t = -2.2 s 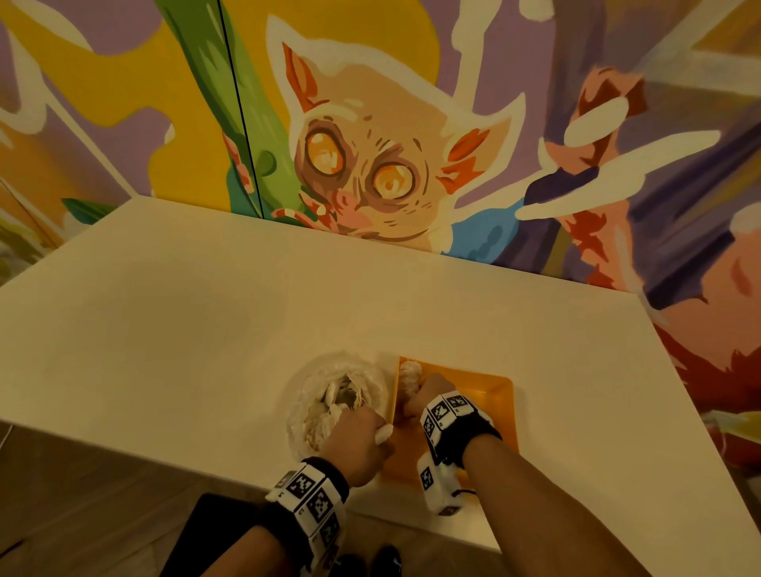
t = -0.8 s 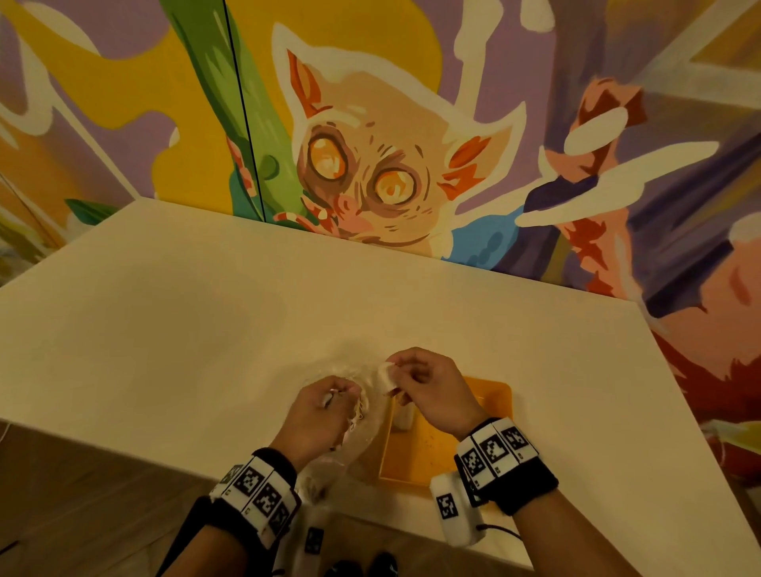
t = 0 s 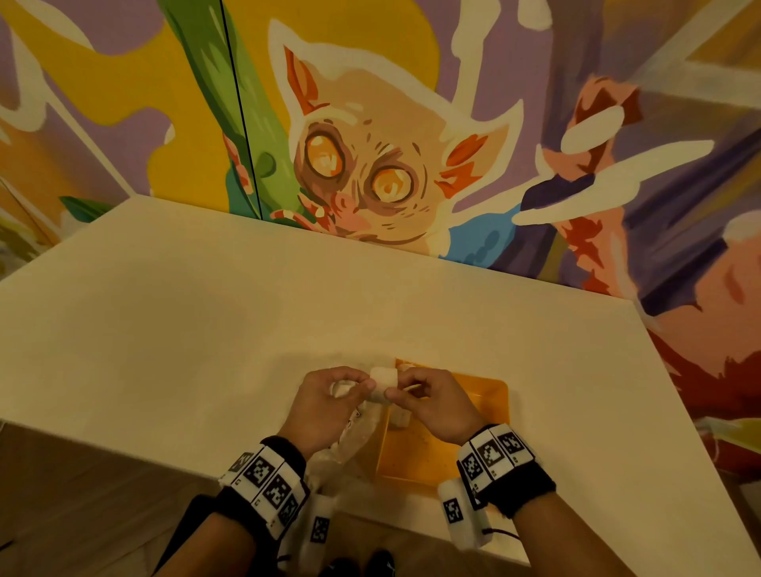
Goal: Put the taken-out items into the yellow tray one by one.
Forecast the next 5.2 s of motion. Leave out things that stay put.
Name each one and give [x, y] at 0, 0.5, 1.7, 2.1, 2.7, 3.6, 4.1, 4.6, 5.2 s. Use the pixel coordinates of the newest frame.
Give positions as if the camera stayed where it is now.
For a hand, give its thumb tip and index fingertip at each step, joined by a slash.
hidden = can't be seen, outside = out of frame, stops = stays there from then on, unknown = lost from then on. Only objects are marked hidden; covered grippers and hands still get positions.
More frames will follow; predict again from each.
white tea bag: [383, 383] [408, 413] hidden hidden hidden hidden hidden hidden hidden
white tea bag: hidden hidden hidden hidden hidden [350, 395] [368, 398] [415, 392] [407, 416]
left hand: [370, 377]/[372, 382] [391, 420]/[384, 422] [385, 441]/[374, 454] [386, 443]/[375, 456] [386, 436]/[383, 443] [373, 412]/[364, 376] [360, 390]/[367, 402] [381, 393]/[382, 403] [387, 427]/[383, 431]
right hand: [386, 389]/[395, 397] [415, 418]/[417, 412] [399, 401]/[410, 395] [395, 406]/[403, 407] [403, 406]/[414, 393] [348, 393]/[358, 392] [374, 388]/[371, 384] [414, 397]/[420, 398] [409, 417]/[412, 426]

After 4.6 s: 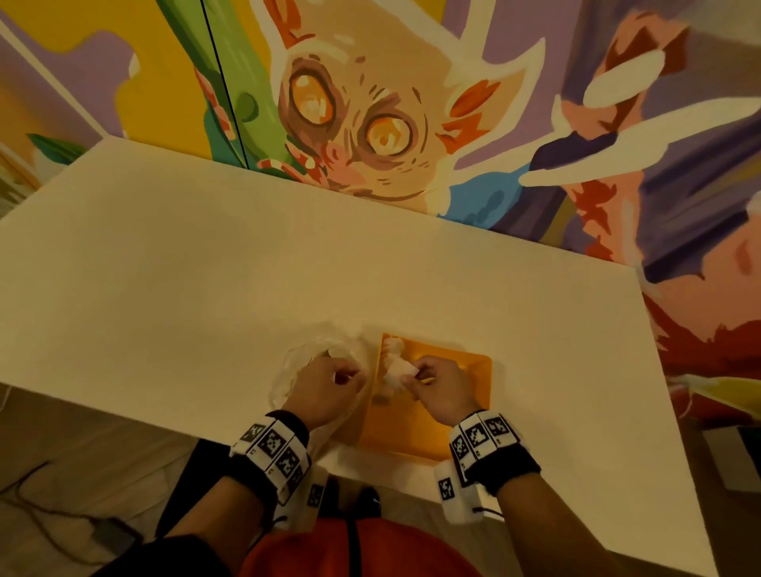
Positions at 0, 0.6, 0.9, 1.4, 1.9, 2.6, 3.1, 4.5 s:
white tea bag: [400, 371] [391, 388] hidden hidden hidden hidden hidden hidden
white tea bag: hidden hidden hidden hidden hidden [363, 417] [375, 408] hidden
left hand: [365, 373]/[366, 383] [370, 403]/[367, 406] [370, 403]/[368, 405] [367, 410]/[365, 421] [370, 412]/[369, 406] [377, 430]/[378, 393] [368, 404]/[371, 400] [352, 430]/[356, 439]
right hand: [398, 375]/[404, 377] [394, 389]/[396, 398] [394, 398]/[400, 387] [390, 386]/[394, 388] [388, 386]/[398, 384] [372, 415]/[373, 413] [374, 412]/[383, 418] [381, 408]/[396, 397]

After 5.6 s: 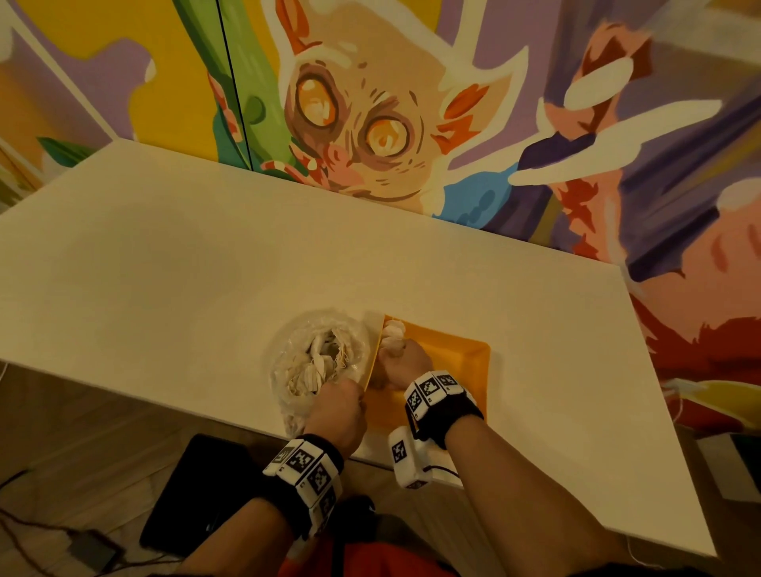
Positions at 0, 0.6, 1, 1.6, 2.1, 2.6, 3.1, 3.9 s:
white tea bag with yellow tag: hidden hidden hidden hidden hidden [318, 338] [321, 342] [358, 343]
left hand: [356, 398]/[355, 409] [360, 395]/[361, 406] [330, 360]/[325, 361] [320, 372]/[310, 384] [297, 344]/[289, 368] [287, 335]/[300, 333] [310, 327]/[319, 339] [348, 343]/[349, 341]
right hand: [382, 350]/[383, 365] [393, 321]/[382, 340] [405, 332]/[405, 332] [347, 399]/[333, 379] [345, 393]/[329, 382] [315, 345]/[323, 326] [323, 343]/[328, 346] [350, 352]/[351, 353]

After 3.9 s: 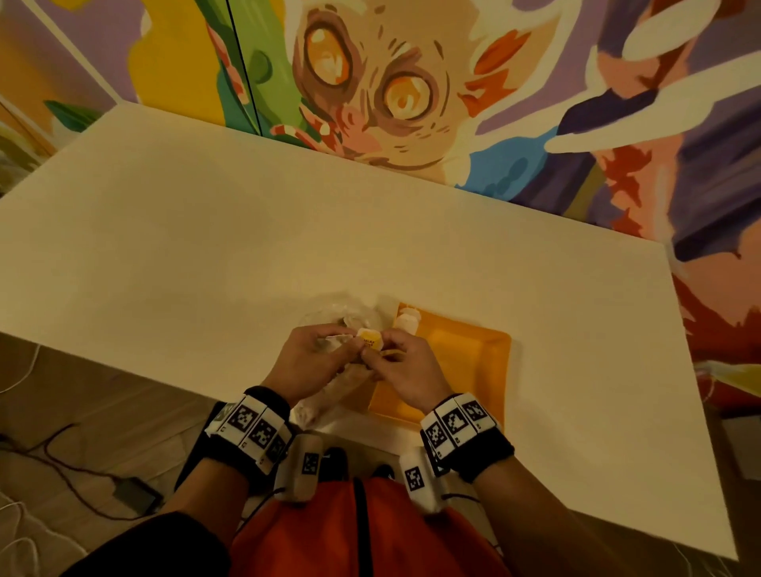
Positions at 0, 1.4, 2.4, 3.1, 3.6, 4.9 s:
white tea bag: hidden hidden [362, 355] [361, 343] [377, 324] hidden
left hand: [359, 339]/[361, 336] [379, 372]/[369, 379] [378, 360]/[372, 366] [372, 355]/[371, 349] [355, 338]/[361, 330] [374, 378]/[362, 383]
right hand: [361, 347]/[362, 348] [404, 388]/[405, 383] [405, 375]/[413, 366] [371, 336]/[374, 337] [390, 319]/[387, 317] [406, 401]/[404, 397]

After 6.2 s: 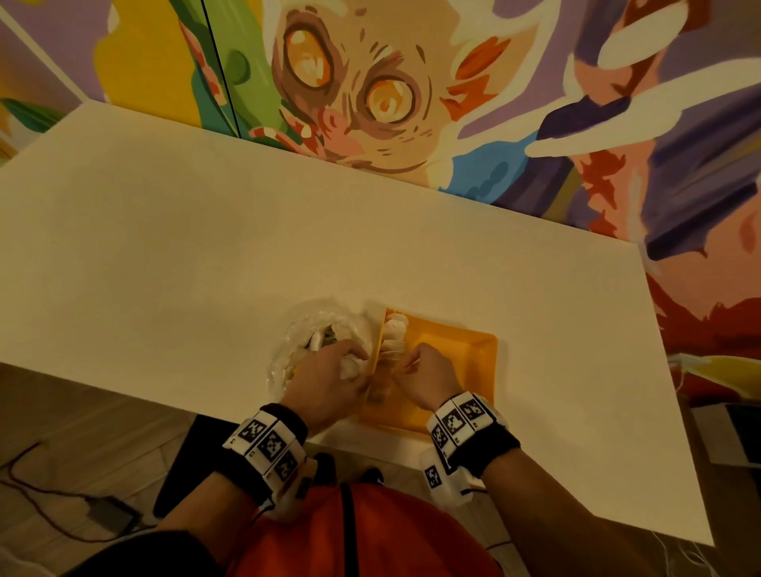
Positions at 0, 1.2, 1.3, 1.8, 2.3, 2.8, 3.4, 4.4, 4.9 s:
white tea bag: [351, 368] [374, 345] [379, 345] [392, 380] [383, 388] hidden hidden hidden hidden
left hand: [373, 370]/[369, 357] [368, 347]/[368, 346] [368, 346]/[372, 346] [364, 369]/[361, 378] [368, 391]/[359, 400] [370, 394]/[360, 398] [377, 379]/[361, 349] [364, 381]/[355, 362] [368, 384]/[358, 354]
right hand: [394, 368]/[403, 364] [377, 343]/[377, 334] [375, 350]/[378, 341] [392, 386]/[399, 387] [386, 401]/[392, 396] [386, 389]/[392, 387] [391, 368]/[397, 369] [338, 365]/[337, 350] [340, 367]/[344, 359]

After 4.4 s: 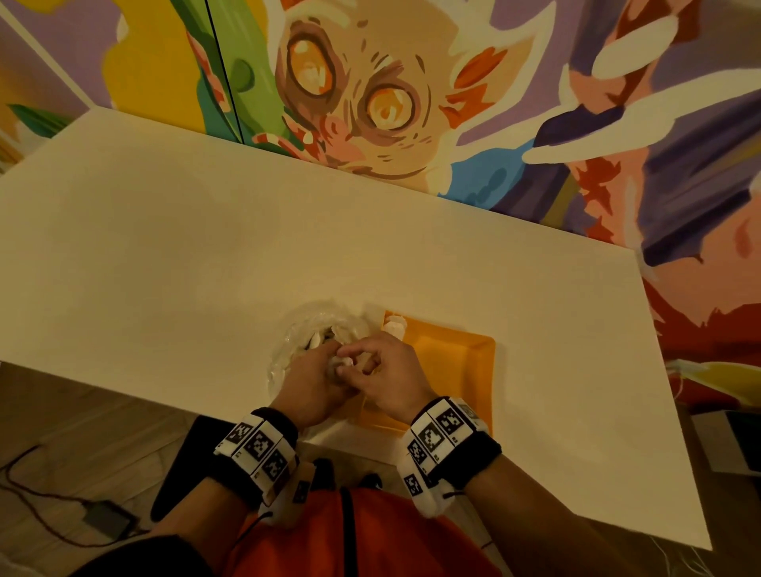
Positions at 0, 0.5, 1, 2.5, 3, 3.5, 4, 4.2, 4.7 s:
white tea bag: [342, 363] [342, 362] [362, 339] hidden hidden hidden hidden hidden hidden
white tea bag: hidden hidden [331, 363] hidden hidden hidden [343, 361] [346, 362] [348, 357]
left hand: [364, 381]/[355, 362] [369, 384]/[358, 355] [363, 366]/[350, 354] [366, 398]/[360, 406] [366, 397]/[361, 402] [367, 397]/[359, 402] [369, 375]/[364, 343] [372, 377]/[365, 338] [365, 368]/[363, 358]
right hand: [339, 365]/[338, 350] [341, 366]/[345, 359] [371, 330]/[375, 331] [394, 401]/[391, 406] [381, 391]/[390, 375] [377, 397]/[383, 387] [382, 351]/[384, 350] [353, 358]/[356, 352] [359, 349]/[366, 349]

